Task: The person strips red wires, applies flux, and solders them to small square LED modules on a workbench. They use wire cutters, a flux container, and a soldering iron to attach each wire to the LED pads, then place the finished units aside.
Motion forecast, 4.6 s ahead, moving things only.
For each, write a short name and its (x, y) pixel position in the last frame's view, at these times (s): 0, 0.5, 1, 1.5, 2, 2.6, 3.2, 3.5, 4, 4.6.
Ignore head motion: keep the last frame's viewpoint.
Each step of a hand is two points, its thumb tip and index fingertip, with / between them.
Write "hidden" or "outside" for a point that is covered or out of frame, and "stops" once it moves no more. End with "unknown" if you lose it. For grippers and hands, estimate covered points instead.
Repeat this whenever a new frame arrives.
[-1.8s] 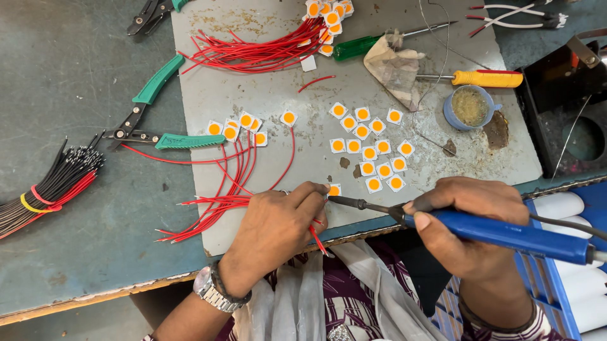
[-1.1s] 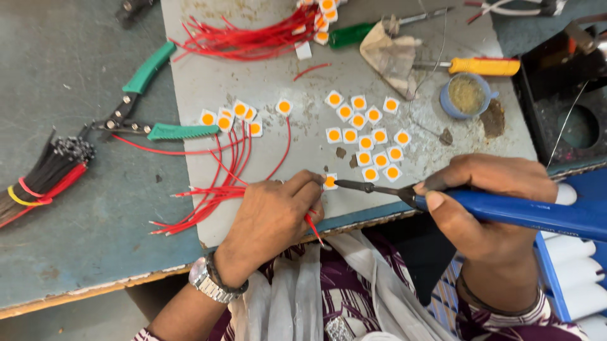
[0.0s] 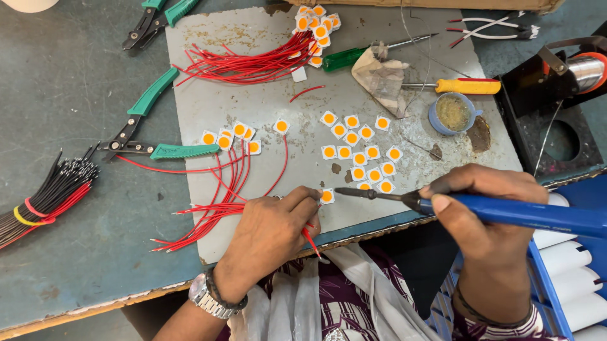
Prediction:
blue soldering iron: (474, 207) (406, 180) (367, 178) (356, 179) (371, 182) (449, 224) (442, 223) (459, 208) (512, 196) (521, 186)
small bunch of red wires: (303, 231) (280, 185) (304, 205) (299, 224) (305, 225) (306, 226) (308, 225) (309, 225) (277, 189) (179, 81)
square LED module: (326, 196) (304, 146) (340, 215) (322, 232) (329, 226) (329, 227) (330, 226) (331, 224) (255, 115) (242, 113)
square LED module: (364, 188) (364, 188) (344, 195) (334, 198) (330, 198) (330, 198) (330, 198) (330, 198) (308, 166) (273, 165)
left hand: (311, 221)/(307, 214) (301, 195)/(294, 177) (308, 210)/(311, 195) (315, 213)/(314, 208) (318, 224)/(316, 202) (316, 228)/(316, 204) (318, 225)/(312, 207) (317, 224)/(312, 207) (293, 173)/(286, 170) (212, 74)/(211, 86)
right hand: (440, 198)/(438, 193) (389, 193)/(392, 182) (354, 202)/(356, 182) (338, 205)/(345, 186) (356, 198)/(362, 177) (418, 216)/(421, 211) (398, 214)/(401, 208) (423, 199)/(428, 195) (500, 189)/(487, 186) (516, 184)/(499, 173)

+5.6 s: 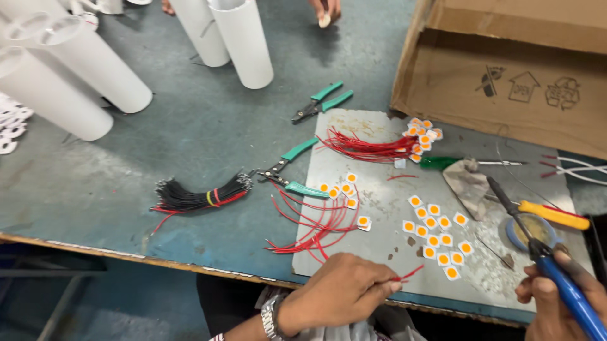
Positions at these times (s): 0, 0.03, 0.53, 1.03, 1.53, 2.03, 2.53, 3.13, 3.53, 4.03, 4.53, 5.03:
blue soldering iron: (545, 260) (546, 262) (558, 268) (526, 264) (517, 266) (516, 267) (509, 264) (516, 266) (515, 257) (459, 238) (440, 240) (443, 244)
small bunch of red wires: (391, 280) (393, 284) (398, 271) (396, 269) (397, 269) (396, 271) (393, 271) (384, 251) (387, 264) (383, 267) (380, 263) (399, 269)
square LED module: (429, 252) (429, 252) (429, 252) (429, 252) (429, 252) (429, 252) (429, 252) (429, 252) (429, 252) (429, 251) (416, 260) (414, 261)
left hand: (396, 288)/(392, 287) (398, 292)/(394, 291) (398, 275)/(394, 276) (397, 273)/(393, 273) (399, 274)/(394, 273) (398, 274)/(394, 273) (395, 275)/(390, 274) (387, 254)/(386, 249) (391, 268)/(390, 261) (391, 271)/(389, 265) (394, 264)/(393, 258) (403, 276)/(403, 261)
right hand: (544, 278)/(556, 266) (543, 279)/(556, 268) (552, 276)/(565, 268) (515, 271)/(529, 256) (504, 269)/(517, 253) (503, 271)/(517, 254) (497, 270)/(510, 252) (504, 272)/(516, 254) (488, 267)/(509, 250) (444, 256)/(450, 239) (418, 262)/(433, 244) (429, 264)/(435, 246)

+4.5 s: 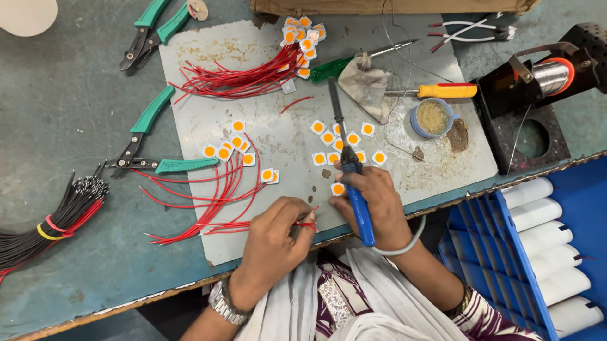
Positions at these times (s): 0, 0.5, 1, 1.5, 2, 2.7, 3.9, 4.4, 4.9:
blue soldering iron: (350, 169) (354, 171) (460, 204) (440, 210) (433, 218) outside hidden hidden hidden
small bunch of red wires: (294, 224) (318, 217) (318, 209) (321, 208) (321, 207) (315, 206) (148, 117) (144, 149) (200, 183)
square LED module: (338, 189) (336, 191) (293, 183) stops
left hand: (310, 218)/(307, 213) (325, 220)/(321, 205) (325, 208)/(321, 203) (327, 209)/(323, 204) (328, 211)/(324, 203) (332, 209)/(330, 198) (183, 113)/(180, 109) (170, 135)/(171, 122) (243, 181)/(239, 174)
right hand: (336, 199)/(344, 178) (347, 198)/(346, 180) (454, 197)/(446, 185) (417, 201)/(413, 195) (394, 212)/(399, 209) outside (540, 166)/(539, 163) (521, 164)/(526, 155) (378, 168)/(377, 152)

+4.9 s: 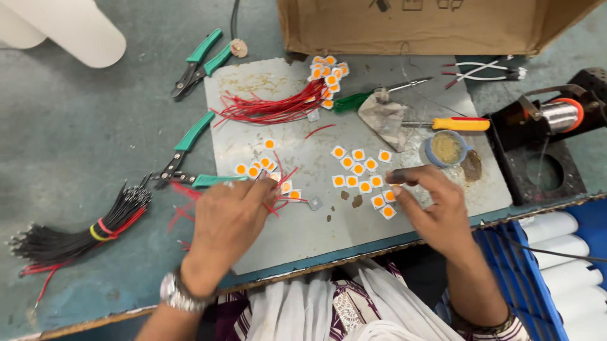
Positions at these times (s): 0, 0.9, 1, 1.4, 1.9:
small bunch of red wires: (232, 197) (190, 160) stops
round beige disc with black cable: (239, 47) (238, 49) (240, 47) (244, 44) (318, 269)
left hand: (273, 197)/(270, 191) (198, 227)/(199, 210) (181, 237)/(180, 222) (171, 233)/(171, 222) (239, 323)/(232, 268)
right hand: (395, 192)/(394, 178) (201, 43)/(190, 10) (205, 42)/(189, 19) (218, 50)/(201, 29) (308, 283)/(289, 259)

